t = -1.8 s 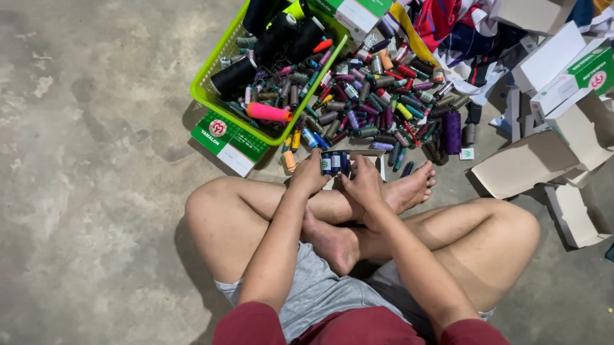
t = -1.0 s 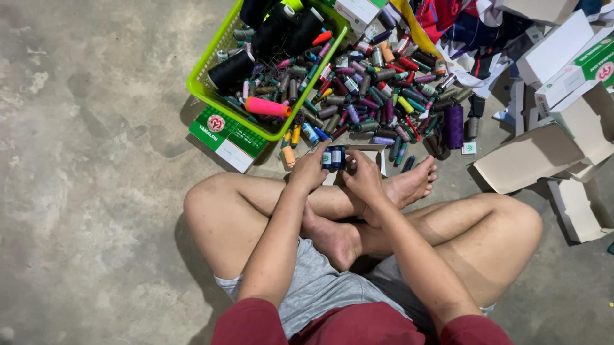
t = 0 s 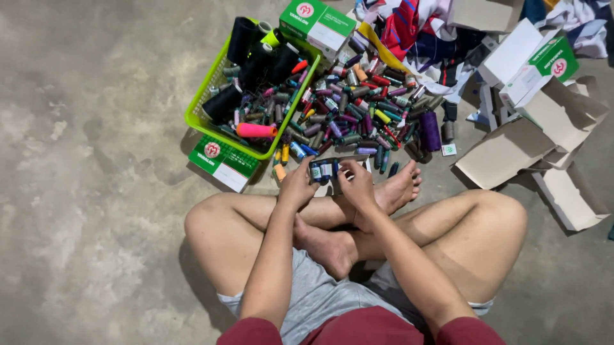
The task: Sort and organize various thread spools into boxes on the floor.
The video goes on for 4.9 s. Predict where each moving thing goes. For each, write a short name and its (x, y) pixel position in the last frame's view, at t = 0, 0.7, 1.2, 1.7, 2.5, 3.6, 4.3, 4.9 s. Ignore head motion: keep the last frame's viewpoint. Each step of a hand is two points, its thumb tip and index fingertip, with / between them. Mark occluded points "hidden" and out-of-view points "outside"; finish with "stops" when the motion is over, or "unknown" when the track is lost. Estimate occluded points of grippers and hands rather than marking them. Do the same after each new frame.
navy thread spool with label: hidden hidden hidden hidden hidden (356, 134) (339, 170) (333, 164)
left hand: (318, 186)/(314, 158) (406, 191)/(399, 149) (344, 169)/(341, 151) (324, 97)/(324, 87) (330, 91)/(331, 75) (350, 132)/(352, 126) (297, 159)/(297, 154) (305, 156)/(303, 154)
right hand: (340, 172)/(340, 164) (437, 133)/(415, 121) (451, 124)/(442, 129) (386, 132)/(390, 124) (390, 126)/(392, 120) (350, 148)/(359, 115) (339, 183)/(342, 158) (333, 179)/(337, 166)

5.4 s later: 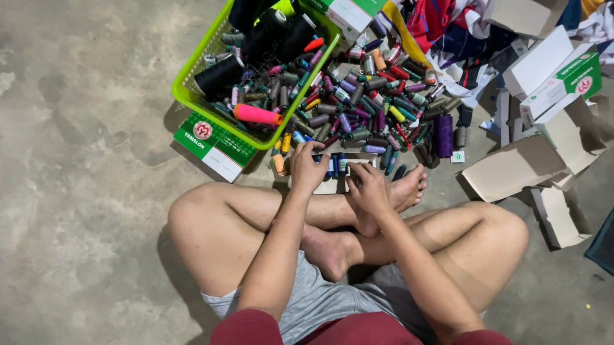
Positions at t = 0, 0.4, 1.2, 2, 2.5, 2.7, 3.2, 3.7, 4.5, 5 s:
left hand: (328, 156)/(322, 148) (332, 155)/(327, 149) (335, 157)/(329, 152) (423, 209)/(421, 183) (418, 152)/(413, 129) (432, 176)/(428, 147) (459, 205)/(466, 171) (356, 133)/(349, 109) (352, 125)/(351, 116) (350, 137)/(346, 134)
right hand: (348, 179)/(348, 165) (348, 178)/(347, 163) (358, 172)/(359, 164) (407, 156)/(382, 149) (404, 179)/(418, 171) (407, 174)/(418, 175) (476, 153)/(433, 130) (419, 143)/(409, 136) (408, 139)/(407, 136) (405, 138)/(405, 134)

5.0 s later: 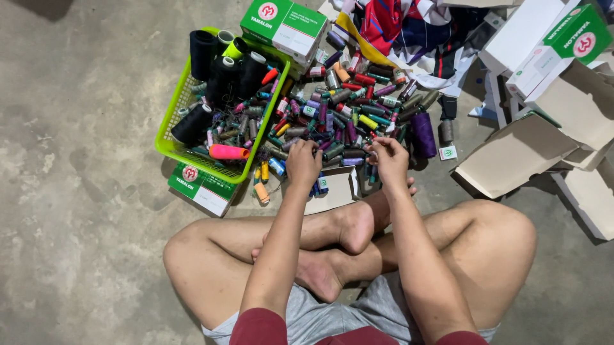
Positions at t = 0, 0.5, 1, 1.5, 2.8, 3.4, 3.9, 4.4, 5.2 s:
slim magenta thread spool: hidden hidden hidden hidden (334, 104) (326, 108) (320, 112) (297, 186) (341, 190)
left hand: (320, 151)/(316, 148) (296, 164)/(297, 158) (286, 181)/(289, 178) (287, 179)/(290, 175) (336, 126)/(333, 106) (336, 119)/(339, 104) (324, 129)/(325, 125) (291, 190)/(293, 184) (320, 207)/(321, 193)
right hand: (374, 142)/(374, 138) (374, 144)/(374, 140) (367, 155)/(369, 149) (365, 166)/(377, 143) (368, 148)/(376, 139) (369, 150)/(375, 144) (367, 151)/(374, 146) (347, 174)/(349, 163) (341, 186)/(351, 177)

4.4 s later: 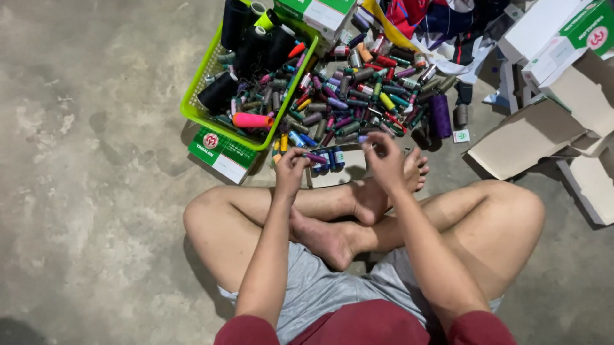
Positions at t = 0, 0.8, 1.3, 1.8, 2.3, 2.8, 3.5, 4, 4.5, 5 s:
slim magenta thread spool: (315, 157) (358, 163) (351, 162) stops
left hand: (309, 160)/(310, 155) (336, 178)/(338, 164) (334, 177)/(338, 166) (334, 176)/(337, 167) (334, 176)/(336, 167) (328, 165)/(329, 161) (326, 164)/(328, 160) (327, 165)/(329, 161) (322, 159)/(327, 161) (331, 166)/(333, 157)
right hand: (365, 146)/(368, 135) (356, 160)/(367, 152) (352, 171)/(356, 165) (352, 173)/(351, 161) (353, 172)/(350, 158) (362, 161)/(361, 153) (361, 161)/(361, 154) (359, 162)/(359, 154) (363, 163)/(361, 152) (367, 157)/(371, 144)

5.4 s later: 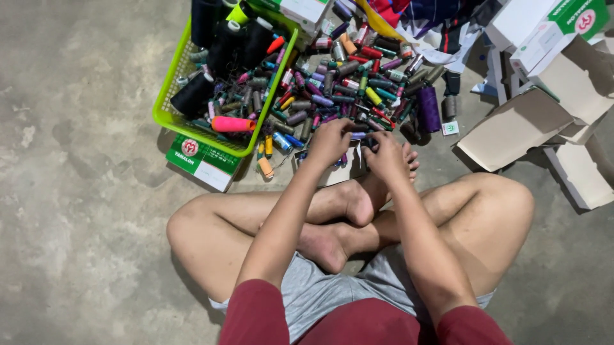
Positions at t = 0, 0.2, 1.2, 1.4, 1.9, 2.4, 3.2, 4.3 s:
slim magenta thread spool: (339, 155) (339, 155) (339, 155) (339, 155) (339, 154) (339, 152) (350, 138) hidden
left hand: (350, 133)/(355, 125) (359, 136)/(358, 120) (334, 103)/(333, 104) (336, 101)/(336, 103) (357, 129)/(356, 125) (345, 161)/(336, 143) (347, 144)/(343, 140) (371, 114)/(382, 98)
right hand: (365, 148)/(367, 137) (394, 133)/(400, 122) (380, 122)/(391, 104) (376, 119)/(391, 96) (374, 117)/(378, 109) (382, 116)/(385, 110) (382, 114)/(384, 109) (481, 109)/(473, 110)

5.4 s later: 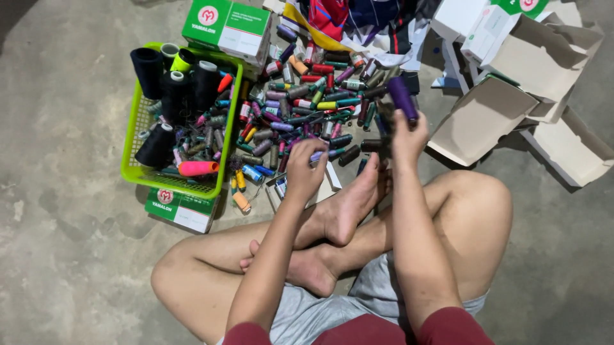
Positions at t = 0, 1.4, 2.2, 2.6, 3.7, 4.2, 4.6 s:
large purple thread cone: (402, 100) (363, 139) stops
lavender thread spool: (318, 156) (309, 163) (310, 168) (308, 168) (310, 165) hidden hidden
blue thread spool: hidden hidden hidden hidden (254, 185) (272, 183) (268, 184)
left hand: (325, 153)/(325, 149) (278, 175)/(274, 169) (272, 169)/(268, 160) (267, 131)/(267, 118) (256, 187)/(251, 178) (273, 183)/(268, 171) (270, 187)/(265, 175)
right hand: (396, 114)/(410, 108) (367, 150)/(377, 130) (314, 168)/(309, 159) (316, 163)/(312, 157) (315, 156)/(307, 154) (304, 155)/(301, 143) (312, 157)/(312, 149)

